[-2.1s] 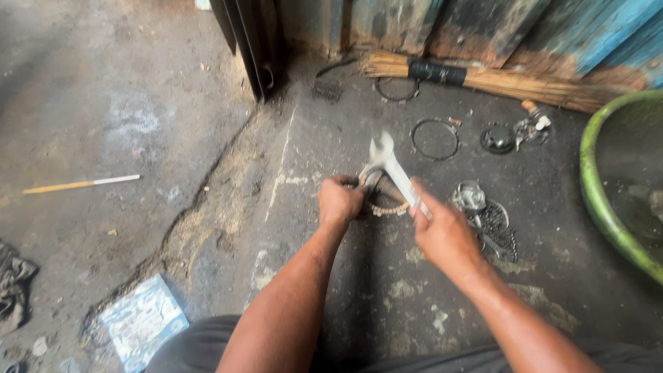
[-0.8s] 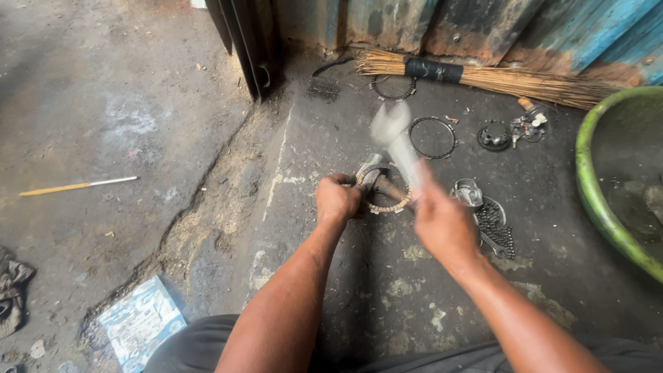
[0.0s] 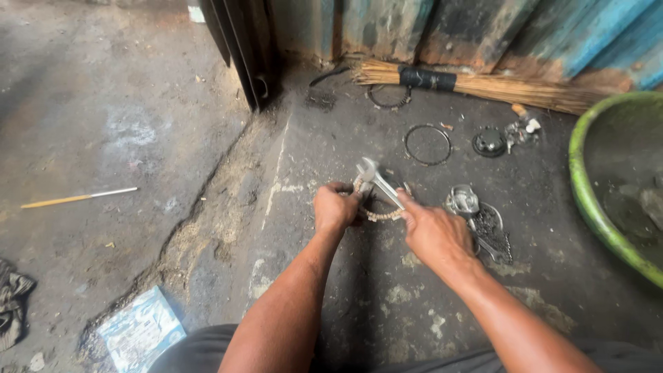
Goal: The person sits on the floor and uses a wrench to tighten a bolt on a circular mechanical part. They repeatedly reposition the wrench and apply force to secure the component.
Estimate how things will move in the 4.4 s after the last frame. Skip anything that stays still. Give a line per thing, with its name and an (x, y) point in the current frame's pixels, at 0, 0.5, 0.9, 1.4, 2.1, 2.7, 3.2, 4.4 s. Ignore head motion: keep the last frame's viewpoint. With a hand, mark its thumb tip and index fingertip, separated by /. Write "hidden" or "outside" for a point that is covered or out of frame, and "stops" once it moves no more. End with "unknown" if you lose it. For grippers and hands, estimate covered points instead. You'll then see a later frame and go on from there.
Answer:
large silver open-end wrench: (385, 188) (403, 158) (401, 160) (386, 176) (393, 165) (391, 173) (388, 187) (394, 193)
right hand: (407, 217)/(404, 192) (417, 199)/(420, 169) (415, 198)/(420, 168) (411, 207)/(407, 178) (406, 201)/(407, 170) (412, 207)/(410, 177) (416, 220)/(409, 195) (412, 227)/(408, 196)

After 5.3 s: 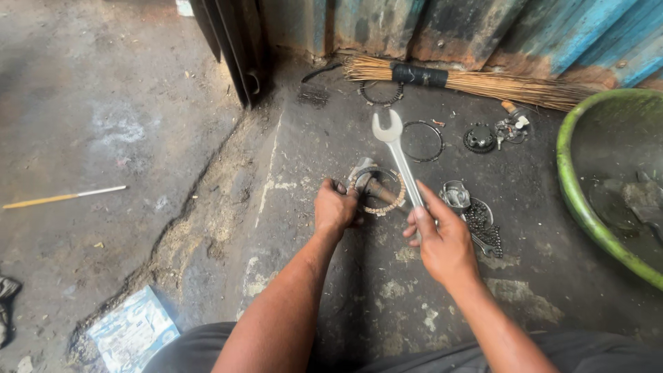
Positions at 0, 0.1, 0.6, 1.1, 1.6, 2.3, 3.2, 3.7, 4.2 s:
large silver open-end wrench: (402, 164) (386, 182) (378, 193) (377, 184) (393, 155) (386, 167) (392, 161) (374, 191) (384, 172)
right hand: (413, 213)/(414, 185) (404, 217)/(405, 196) (394, 225)/(398, 236) (399, 218)/(399, 225) (405, 205)/(402, 216) (402, 212)/(398, 224) (399, 213)/(400, 224) (388, 216)/(394, 223) (405, 213)/(404, 221)

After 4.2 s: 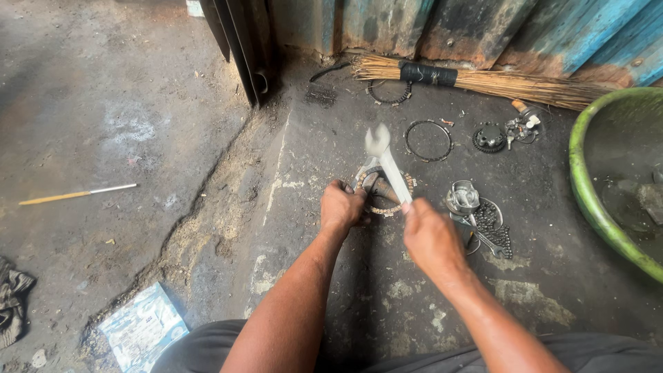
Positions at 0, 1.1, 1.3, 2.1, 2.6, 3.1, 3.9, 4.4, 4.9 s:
large silver open-end wrench: (392, 171) (383, 186) (397, 159) (382, 174) (386, 163) (378, 186) (377, 188) (447, 177) (422, 191)
clutch plate ring with tan pads: (384, 191) (383, 190) (381, 189) (382, 188) (381, 188) (382, 188) (380, 188) (373, 187) (370, 186)
hammer with dark grip: (390, 193) (390, 193) (390, 193) (390, 193) (390, 193) (390, 193) (390, 193) (404, 199) (401, 199)
left hand: (364, 190)/(350, 193) (364, 189)/(352, 192) (364, 189)/(351, 191) (363, 189)/(348, 190) (364, 190)/(353, 193) (364, 189)/(352, 190) (365, 192)/(354, 194) (359, 192)/(343, 185) (339, 186)/(332, 183)
right hand: (412, 213)/(411, 221) (401, 217)/(407, 227) (409, 206)/(412, 217) (396, 211)/(401, 215) (400, 206)/(406, 213) (390, 213)/(398, 222) (393, 217)/(398, 227) (425, 192)/(424, 202) (399, 213)/(411, 217)

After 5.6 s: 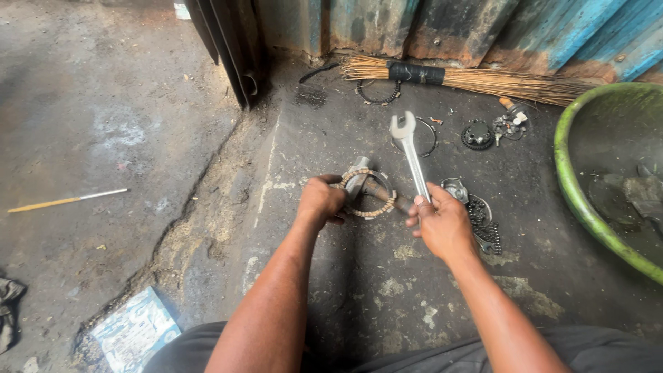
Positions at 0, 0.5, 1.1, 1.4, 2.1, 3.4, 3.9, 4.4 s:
large silver open-end wrench: (413, 163) (397, 156) (378, 184) (375, 188) (382, 183) (379, 171) (380, 179) (375, 180)
right hand: (419, 200)/(423, 184) (411, 194)/(411, 166) (399, 213)/(399, 188) (394, 216)/(391, 193) (400, 217)/(400, 192) (398, 211)/(401, 184) (402, 214)/(403, 189) (401, 214)/(395, 188)

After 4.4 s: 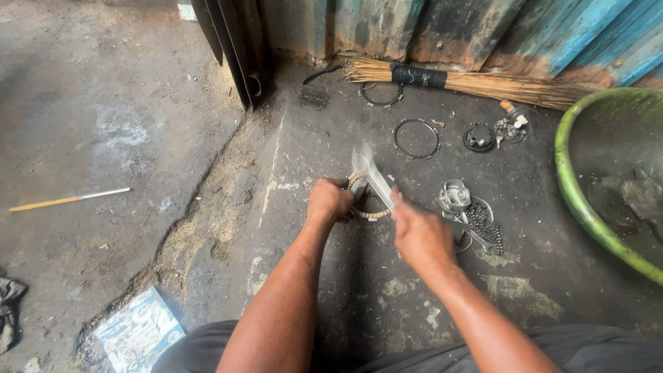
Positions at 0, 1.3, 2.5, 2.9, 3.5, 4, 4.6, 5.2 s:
large silver open-end wrench: (377, 181) (379, 190) (424, 180) (415, 191) (390, 169) (382, 189) (392, 160) (380, 188)
hammer with dark grip: (382, 195) (382, 195) (398, 201) (397, 200) stops
right hand: (403, 215)/(397, 190) (394, 216)/(393, 191) (416, 198)/(424, 192) (401, 218)/(420, 203) (407, 211)/(405, 183) (401, 219)/(400, 198) (405, 209)/(408, 179) (397, 217)/(397, 194)

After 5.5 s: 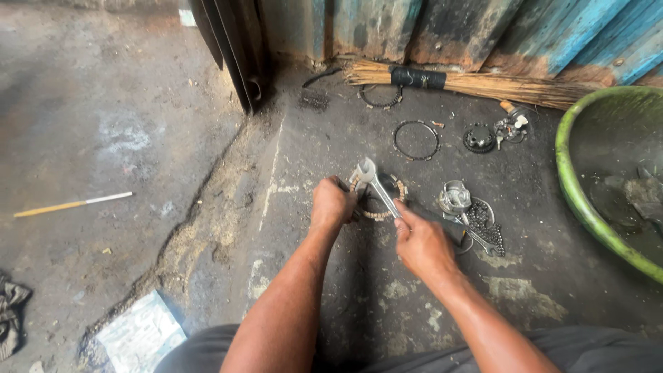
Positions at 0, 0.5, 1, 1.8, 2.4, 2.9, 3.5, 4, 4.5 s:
large silver open-end wrench: (381, 192) (389, 163) (380, 191) (397, 156) (384, 191) (388, 171) (379, 192) (383, 181) (381, 173)
left hand: (354, 194)/(347, 195) (355, 192)/(348, 194) (353, 191)/(346, 193) (358, 193)/(347, 195) (354, 195)/(348, 196) (354, 197)/(345, 193) (357, 188)/(342, 176) (358, 193)/(346, 181) (359, 191)/(348, 182)
right hand: (400, 221)/(399, 198) (405, 210)/(406, 183) (399, 222)/(397, 199) (408, 200)/(414, 171) (400, 221)/(400, 198) (403, 211)/(405, 181) (395, 223)/(394, 196) (405, 218)/(403, 192) (404, 213)/(407, 181)

